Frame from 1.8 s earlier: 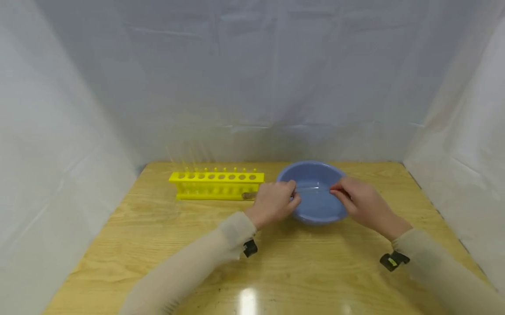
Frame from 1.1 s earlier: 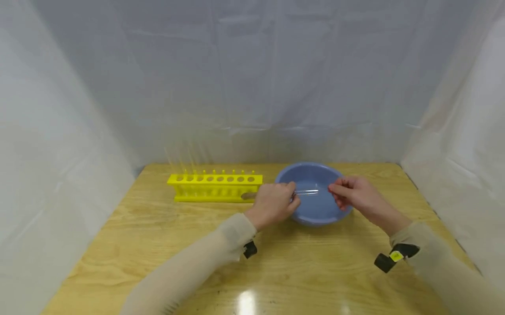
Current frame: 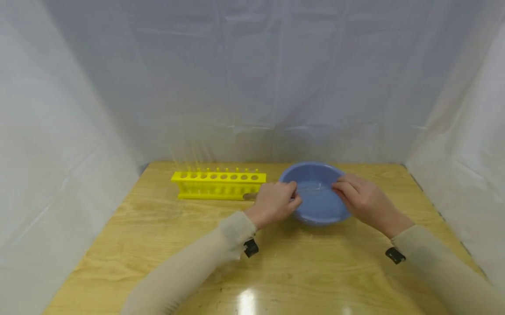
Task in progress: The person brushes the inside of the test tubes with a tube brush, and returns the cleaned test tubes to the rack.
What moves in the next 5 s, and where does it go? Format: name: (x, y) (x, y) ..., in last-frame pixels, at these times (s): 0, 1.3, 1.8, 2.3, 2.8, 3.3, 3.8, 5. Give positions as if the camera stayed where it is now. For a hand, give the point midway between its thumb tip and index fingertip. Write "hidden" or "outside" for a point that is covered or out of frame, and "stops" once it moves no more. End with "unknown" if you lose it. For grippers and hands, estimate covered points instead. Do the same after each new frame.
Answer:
right hand: (324, 189) (322, 190) (326, 189) (327, 193) (328, 198) (325, 195) (325, 196) (336, 195)

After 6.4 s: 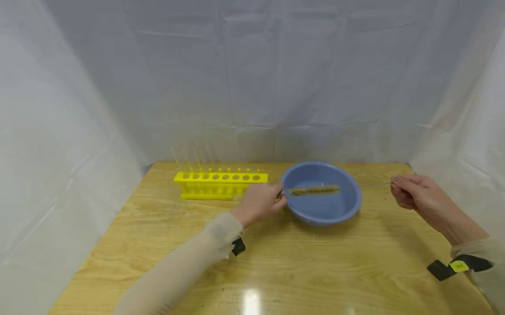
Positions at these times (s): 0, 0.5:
wire tube brush with brown bristles: (343, 187) (320, 190)
right hand: (385, 186) (358, 186)

